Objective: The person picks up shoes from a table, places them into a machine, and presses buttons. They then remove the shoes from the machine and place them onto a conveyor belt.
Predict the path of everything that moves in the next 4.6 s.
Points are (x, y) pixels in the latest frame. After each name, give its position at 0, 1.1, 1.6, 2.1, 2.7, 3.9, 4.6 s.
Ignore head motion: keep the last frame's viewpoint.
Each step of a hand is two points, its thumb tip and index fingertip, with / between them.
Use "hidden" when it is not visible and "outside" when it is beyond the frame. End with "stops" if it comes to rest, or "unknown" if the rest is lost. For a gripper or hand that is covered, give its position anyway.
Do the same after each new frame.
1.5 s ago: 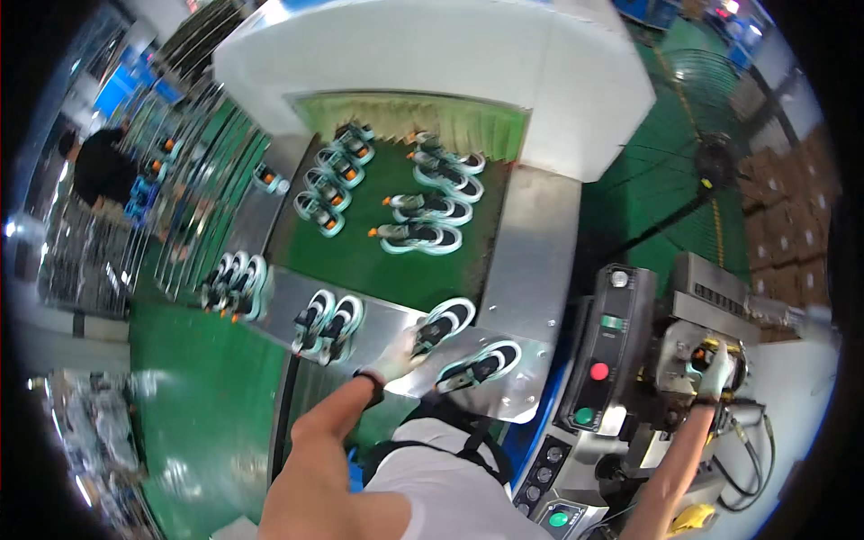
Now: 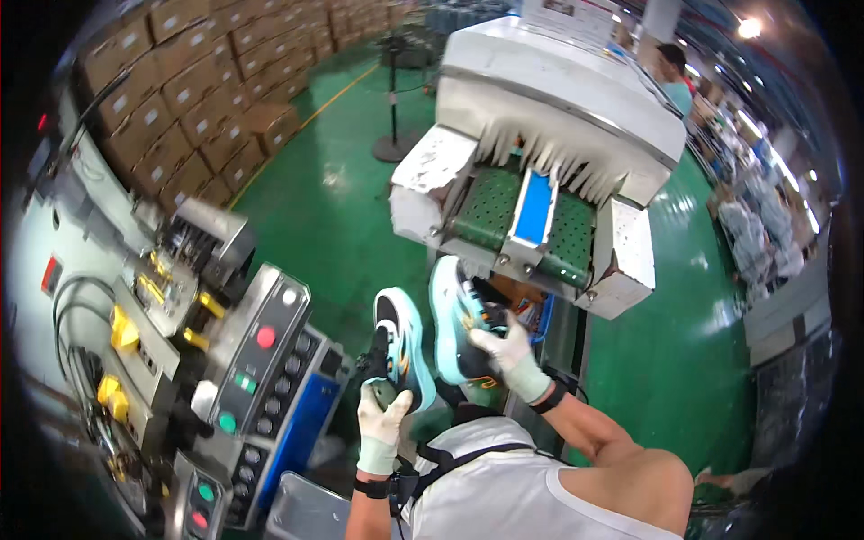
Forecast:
black and turquoise sneaker: (400, 351) hidden hidden hidden (521, 142) stops
black and turquoise sneaker: (466, 321) hidden hidden hidden (589, 169) stops
black and turquoise sneaker: hidden hidden hidden hidden (132, 268) (190, 273) (285, 489)
black and turquoise sneaker: outside outside outside outside (240, 375) (262, 249) (185, 268)
left hand: (407, 395)/(387, 382) (349, 534)/(348, 533) outside outside (194, 416)/(161, 404) (183, 278)/(183, 282) (294, 512)/(285, 510)
right hand: (474, 335)/(484, 313) (404, 339)/(397, 319) (372, 390)/(363, 373) outside (276, 382)/(265, 372) (297, 286)/(298, 274) (189, 278)/(195, 263)

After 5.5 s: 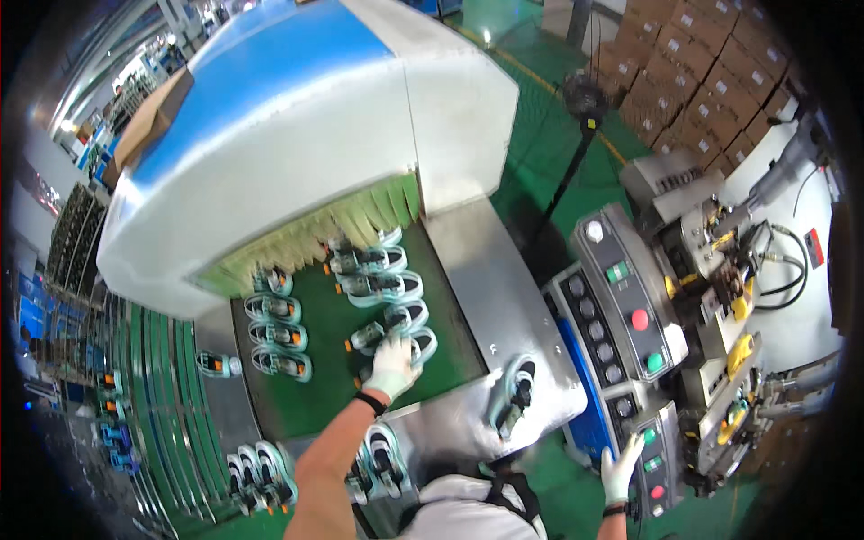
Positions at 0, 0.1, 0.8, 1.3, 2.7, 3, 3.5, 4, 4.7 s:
black and turquoise sneaker: hidden hidden hidden (730, 245) (675, 246) (607, 277) (467, 375) (474, 378) (477, 376)
black and turquoise sneaker: (405, 354) (407, 353) (598, 444) (696, 412) (717, 333) (671, 246) (684, 247) (676, 242) hidden
left hand: (419, 368)/(409, 343) (403, 370)/(396, 349) (580, 425)/(604, 387) (673, 294)/(675, 275) (654, 229)/(647, 226) (560, 281)/(557, 260) (448, 417)/(433, 393) (478, 410)/(465, 385) (473, 403)/(464, 382)
right hand: (607, 455)/(637, 435) (583, 469)/(610, 452) (611, 449)/(586, 414) (692, 449)/(685, 410) (719, 354)/(711, 336) (681, 242)/(678, 238) (663, 244)/(664, 243) (607, 356)/(627, 335) (524, 406)/(529, 400)

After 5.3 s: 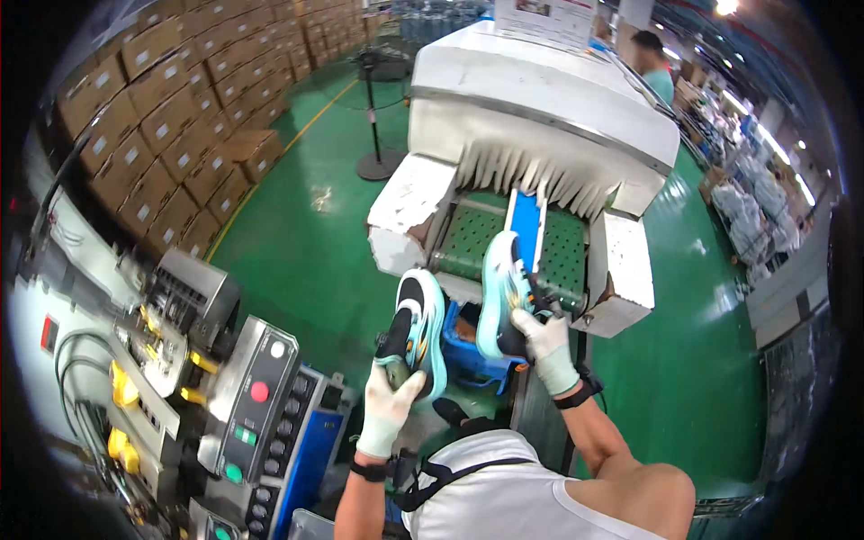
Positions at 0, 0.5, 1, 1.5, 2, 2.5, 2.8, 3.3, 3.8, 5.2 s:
black and turquoise sneaker: (413, 337) (487, 183) hidden hidden hidden (494, 168) (494, 168) (494, 168) (494, 168) hidden
black and turquoise sneaker: (510, 297) (568, 208) hidden hidden hidden (566, 187) (566, 187) (566, 187) (566, 187) hidden
black and turquoise sneaker: (136, 335) (136, 335) (136, 335) (136, 335) (136, 335) (136, 335) (136, 335) (181, 336) (172, 364) outside
black and turquoise sneaker: outside outside outside outside outside outside (276, 409) (267, 345) (243, 359) hidden
left hand: (422, 377)/(401, 347) (492, 216)/(470, 187) outside outside outside outside (197, 457)/(172, 443) (179, 343)/(174, 353) (172, 369)/(180, 368) outside
right hand: (515, 314)/(521, 298) (554, 202)/(576, 198) (368, 398)/(358, 381) (364, 435)/(360, 426) outside (307, 524)/(308, 515) (297, 417)/(286, 406) (287, 357)/(283, 347) (268, 365)/(262, 347) (292, 443)/(257, 435)

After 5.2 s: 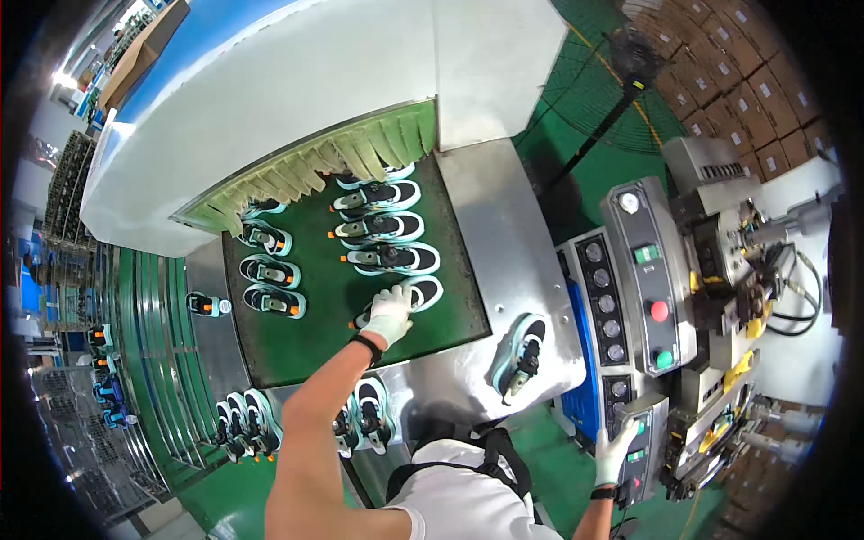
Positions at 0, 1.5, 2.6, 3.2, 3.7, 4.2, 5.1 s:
black and turquoise sneaker: (520, 358) (520, 358) (520, 358) (520, 358) (520, 358) (520, 358) (560, 390)
black and turquoise sneaker: hidden (760, 256) (715, 244) (735, 251) (512, 318) (458, 338) (549, 360)
black and turquoise sneaker: (402, 300) (693, 409) (701, 424) (734, 332) (684, 218) (707, 235) hidden
left hand: (414, 319)/(410, 286) (668, 336)/(680, 322) (693, 238)/(688, 207) (690, 222)/(683, 222) (453, 340)/(449, 319) (458, 370)/(443, 348) (501, 382)/(500, 354)
right hand: (600, 433)/(632, 419) (672, 435)/(670, 414) (682, 455)/(682, 427) (728, 353)/(722, 336) (686, 221)/(687, 226) (670, 293)/(693, 273) (539, 404)/(542, 397)

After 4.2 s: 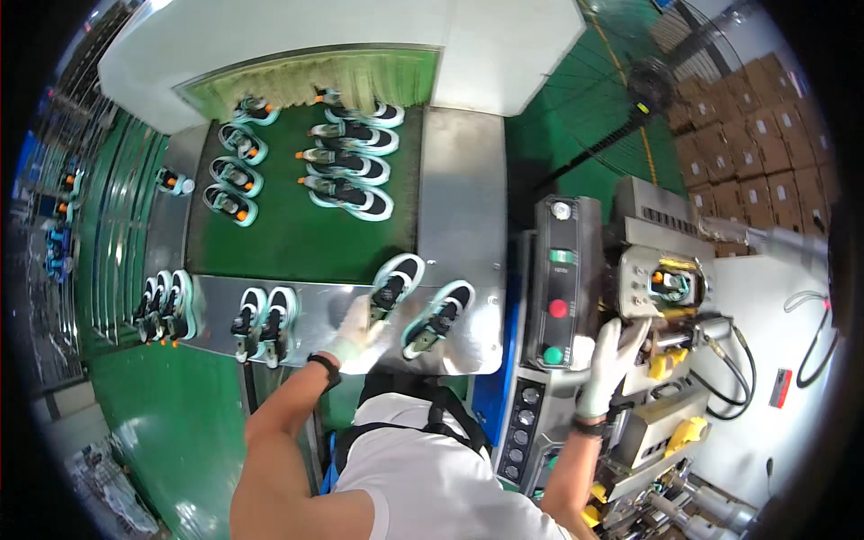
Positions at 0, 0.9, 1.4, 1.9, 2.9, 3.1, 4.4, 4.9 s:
black and turquoise sneaker: (439, 319) (472, 373) outside outside hidden hidden outside outside
black and turquoise sneaker: (394, 286) (472, 336) outside outside hidden hidden outside outside
black and turquoise sneaker: (229, 204) (229, 204) hidden hidden (232, 187) (231, 186) outside (528, 529)
left hand: (385, 324)/(379, 298) (421, 347)/(430, 321) outside outside (237, 185)/(232, 180) (235, 184)/(233, 182) (627, 457)/(632, 436) (637, 457)/(628, 456)
right hand: (617, 325)/(647, 316) (451, 383)/(457, 379) outside outside (413, 453)/(416, 456) (422, 396)/(435, 395) outside/(495, 539) outside/(526, 539)

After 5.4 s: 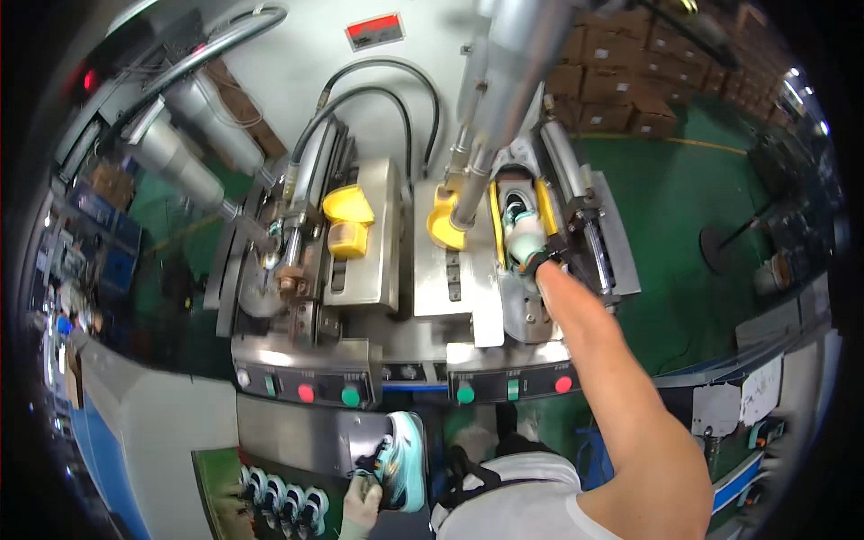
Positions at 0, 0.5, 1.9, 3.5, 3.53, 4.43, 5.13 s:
black and turquoise sneaker: (398, 462) (368, 455) stops
black and turquoise sneaker: hidden hidden (290, 237) (290, 237) (290, 237) (250, 329) (344, 478)
black and turquoise sneaker: (518, 219) (562, 198) (562, 198) (562, 198) (562, 198) (562, 198) hidden
black and turquoise sneaker: (312, 512) (312, 512) (422, 393) (437, 355) (437, 357) (340, 280) (332, 222)
left hand: (377, 483)/(371, 472) (396, 466)/(375, 464) (305, 406)/(282, 377) (278, 279)/(260, 264) (279, 274)/(261, 260) (242, 356)/(243, 346) (373, 494)/(352, 492)
right hand: (515, 224)/(528, 222) (476, 345)/(489, 301) (421, 433)/(401, 392) (423, 391)/(415, 355) (424, 393)/(415, 356) (304, 280)/(300, 273) (320, 217)/(322, 212)

